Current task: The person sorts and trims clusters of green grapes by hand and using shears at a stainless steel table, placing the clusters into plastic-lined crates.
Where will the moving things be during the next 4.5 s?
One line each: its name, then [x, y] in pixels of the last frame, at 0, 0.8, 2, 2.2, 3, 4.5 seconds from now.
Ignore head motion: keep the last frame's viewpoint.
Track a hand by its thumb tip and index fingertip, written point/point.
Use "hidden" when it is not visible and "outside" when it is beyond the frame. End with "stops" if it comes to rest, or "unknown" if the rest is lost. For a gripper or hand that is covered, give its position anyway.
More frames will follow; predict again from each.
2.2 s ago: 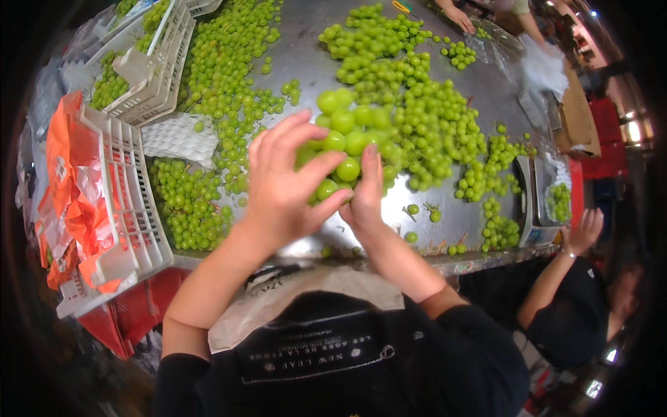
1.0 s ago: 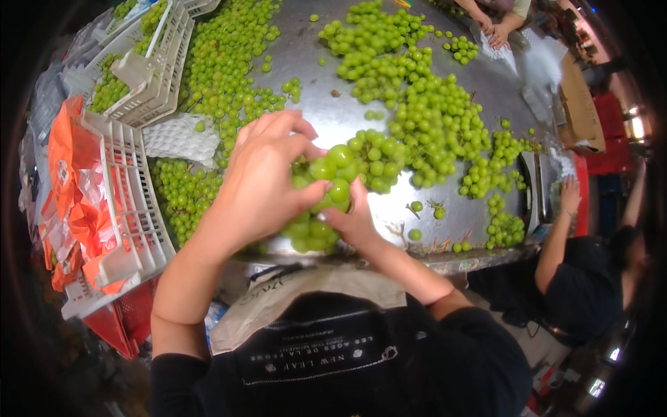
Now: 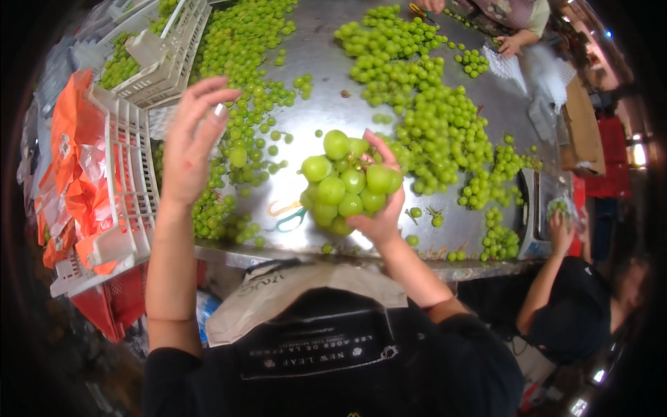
green grape bunch: [348, 182] [374, 129] [389, 158] [391, 154] [365, 138] [361, 121]
left hand: [228, 116]/[243, 96] [335, 210]/[301, 127] [332, 191]/[329, 160] [349, 203]/[347, 164] [334, 168]/[332, 147] [296, 121]/[341, 130]
right hand: [338, 219]/[365, 158] [427, 138]/[382, 108] [371, 144]/[354, 118] [377, 137]/[356, 115] [405, 136]/[366, 120] [409, 145]/[361, 110]

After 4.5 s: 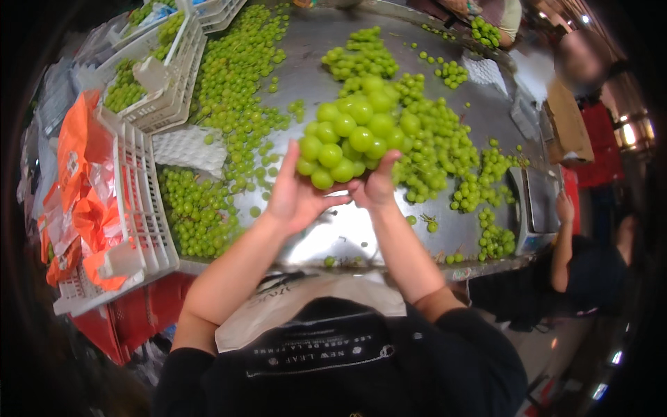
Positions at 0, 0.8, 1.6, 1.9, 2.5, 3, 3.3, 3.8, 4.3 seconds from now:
green grape bunch: [352, 136] [402, 166] [421, 191] [497, 136] [475, 126] [469, 119] [469, 119] [469, 119] hidden
green grape bunch: hidden hidden [375, 170] [375, 170] [375, 170] [378, 174] [388, 171] [368, 165] [352, 170]
left hand: [296, 139]/[334, 147] [358, 194]/[351, 175] [334, 190]/[333, 162] [288, 155]/[288, 140] [312, 151]/[315, 139] [359, 184]/[361, 162] [360, 182]/[370, 150] [324, 133]/[357, 139] [319, 149]/[352, 153]
right hand: [396, 153]/[352, 127] [380, 191]/[413, 162] [444, 209]/[408, 179] [496, 141]/[500, 135] [480, 129]/[493, 120] [388, 195]/[399, 179] [420, 184]/[383, 168] [416, 174]/[374, 159] [387, 196]/[405, 166]

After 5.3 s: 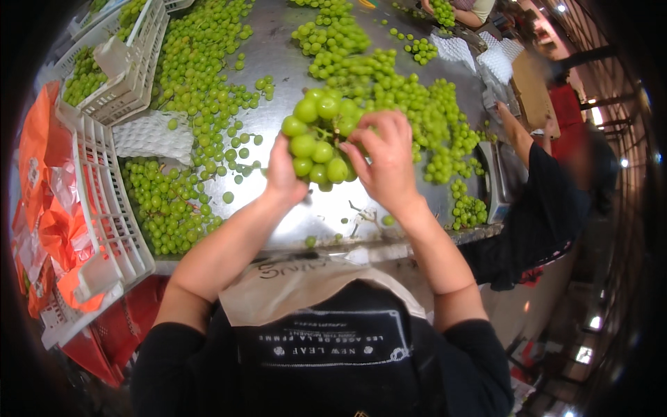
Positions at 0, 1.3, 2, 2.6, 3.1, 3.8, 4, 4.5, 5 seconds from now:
green grape bunch: [323, 137] [388, 115] [400, 110] [414, 118] [423, 135] [404, 132] [402, 133] [413, 154] [400, 158]
left hand: [288, 123]/[320, 118] [348, 159]/[340, 133] [375, 143]/[386, 127] [383, 156]/[376, 136] [381, 159]/[368, 108] [389, 174]/[364, 107] [388, 180]/[358, 111] [386, 205]/[372, 119] [368, 180]/[369, 137]
right hand: [351, 145]/[358, 139] [403, 128]/[380, 113] [411, 126]/[392, 111] [422, 131]/[396, 111] [432, 144]/[407, 120] [438, 161]/[423, 135] [435, 176]/[414, 139] [426, 177]/[409, 148] [428, 158]/[396, 138]

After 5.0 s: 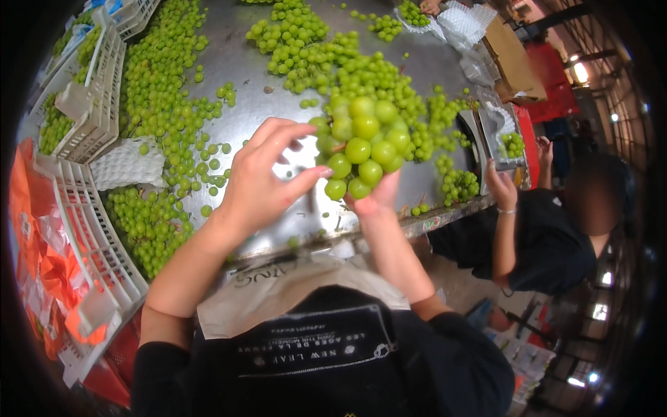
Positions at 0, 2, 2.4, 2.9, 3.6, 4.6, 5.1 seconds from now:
green grape bunch: [362, 144] [345, 154] [357, 136] [379, 149] [373, 160] [365, 154] [361, 154]
green and yellow handled shears: [246, 226] [246, 226] [252, 221] [271, 214] [298, 217] [299, 206] [304, 205]
left hand: [325, 175]/[318, 129] [263, 178]/[257, 165] [246, 228]/[244, 216] [262, 243]/[289, 210] [270, 250]/[317, 219] [286, 228]/[323, 209] [279, 232]/[328, 208]
right hand: [397, 139]/[358, 122] [362, 146]/[332, 137] [373, 134]/[336, 123] [379, 129]/[354, 112] [378, 144]/[349, 121] [364, 136]/[336, 109] [363, 143]/[341, 118]

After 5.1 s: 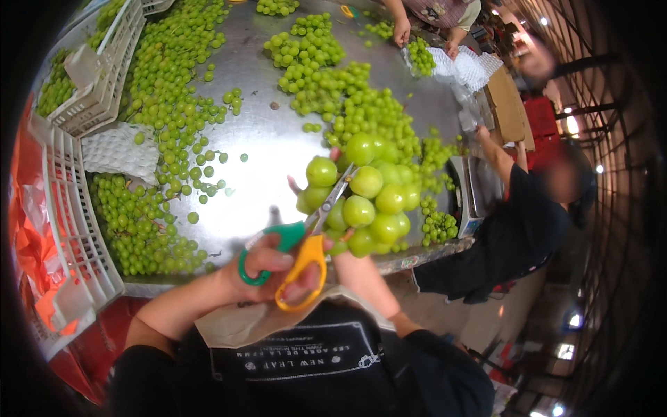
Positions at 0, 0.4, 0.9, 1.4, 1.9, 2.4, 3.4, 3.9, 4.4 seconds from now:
green grape bunch: [362, 193] [367, 184] [347, 173] [278, 182] [279, 178] [278, 171] stops
green and yellow handled shears: [307, 238] [282, 235] [267, 216] [245, 153] [235, 171] [245, 226] [252, 221] [254, 220] [259, 217]
left hand: [283, 262]/[329, 243] [286, 269]/[300, 221] [265, 241]/[270, 198] [254, 163]/[243, 147] [242, 184]/[235, 163] [259, 217]/[255, 228] [268, 210]/[266, 226] [269, 209]/[270, 227] [274, 200]/[275, 219]
right hand: [366, 183]/[349, 154] [370, 165]/[350, 145] [376, 171]/[347, 158] [301, 152]/[278, 170] [284, 198]/[300, 169] [293, 181]/[299, 161] [289, 196]/[294, 187] [284, 179]/[293, 162] [292, 173]/[298, 160]

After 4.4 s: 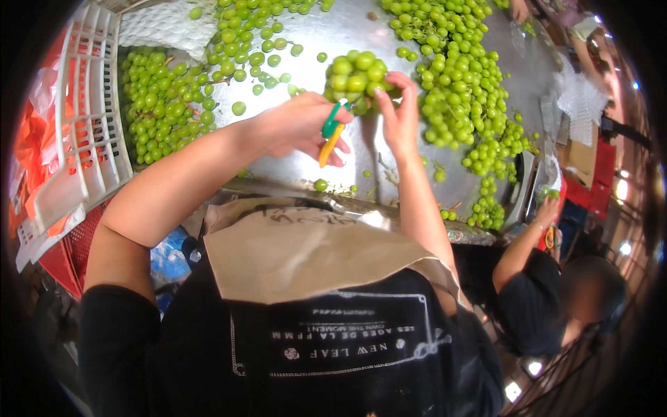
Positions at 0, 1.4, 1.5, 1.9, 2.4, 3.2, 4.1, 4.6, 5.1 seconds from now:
green grape bunch: [359, 79] [361, 77] [363, 77] [363, 76] [364, 75] [372, 81] stops
green and yellow handled shears: [336, 126] [331, 105] [332, 104] [336, 114] [340, 115] [337, 130] [334, 139] [338, 145] [342, 152]
left hand: [355, 113]/[346, 136] [349, 101]/[339, 114] [351, 99]/[341, 112] [355, 105]/[345, 122] [356, 104]/[352, 119] [352, 126]/[353, 134] [344, 118]/[349, 125] [342, 136]/[341, 157] [342, 142]/[344, 164]
right hand: [376, 93]/[388, 81] [373, 107]/[379, 99] [374, 105]/[380, 97] [377, 104]/[383, 95] [375, 106]/[378, 99] [334, 105]/[319, 118] [337, 112]/[331, 127] [340, 120]/[325, 138] [341, 131]/[332, 140]

